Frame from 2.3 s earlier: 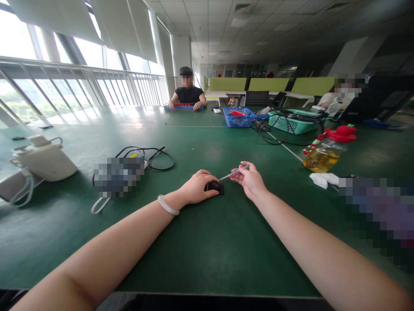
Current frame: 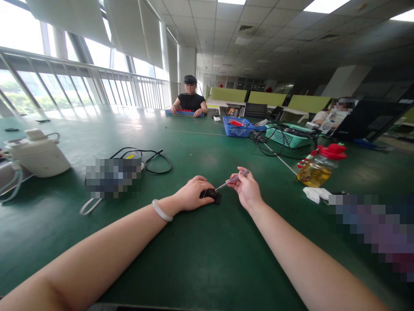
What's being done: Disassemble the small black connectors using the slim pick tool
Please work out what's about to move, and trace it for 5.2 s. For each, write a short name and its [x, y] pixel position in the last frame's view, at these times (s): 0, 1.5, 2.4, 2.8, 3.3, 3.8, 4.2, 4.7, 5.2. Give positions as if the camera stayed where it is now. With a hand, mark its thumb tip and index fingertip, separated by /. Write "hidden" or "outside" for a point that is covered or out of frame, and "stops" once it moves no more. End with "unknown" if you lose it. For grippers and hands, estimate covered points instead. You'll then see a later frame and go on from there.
slim silver pick tool: [232, 181] [230, 181] [233, 180] [232, 179] [233, 181] [234, 186] [233, 194] stops
right hand: [242, 176]/[245, 175] [241, 182]/[242, 180] [244, 176]/[246, 176] [243, 176]/[245, 175] [238, 178]/[239, 185] [238, 178]/[235, 196] [223, 194]/[231, 208] [229, 189]/[231, 207] [223, 196]/[229, 211]

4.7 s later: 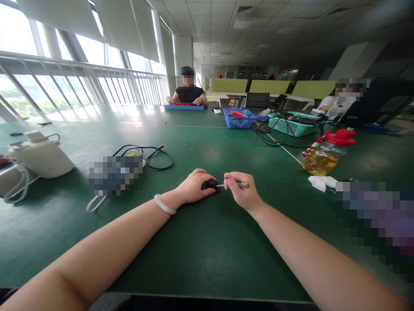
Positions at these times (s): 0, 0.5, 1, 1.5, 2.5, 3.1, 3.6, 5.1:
slim silver pick tool: [234, 185] [233, 187] [225, 191] [229, 181] [230, 182] [234, 178] [235, 178] [234, 175]
right hand: [230, 181]/[233, 198] [225, 188]/[231, 203] [219, 198]/[222, 202] [226, 184]/[226, 193] [226, 183]/[229, 195] [233, 173]/[234, 188] [235, 174]/[236, 188] [238, 170]/[239, 178]

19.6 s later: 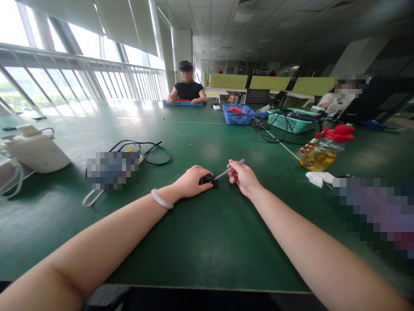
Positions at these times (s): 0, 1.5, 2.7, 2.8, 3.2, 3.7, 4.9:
right hand: [233, 166]/[234, 172] [242, 163]/[242, 169] [242, 162]/[239, 168] unknown

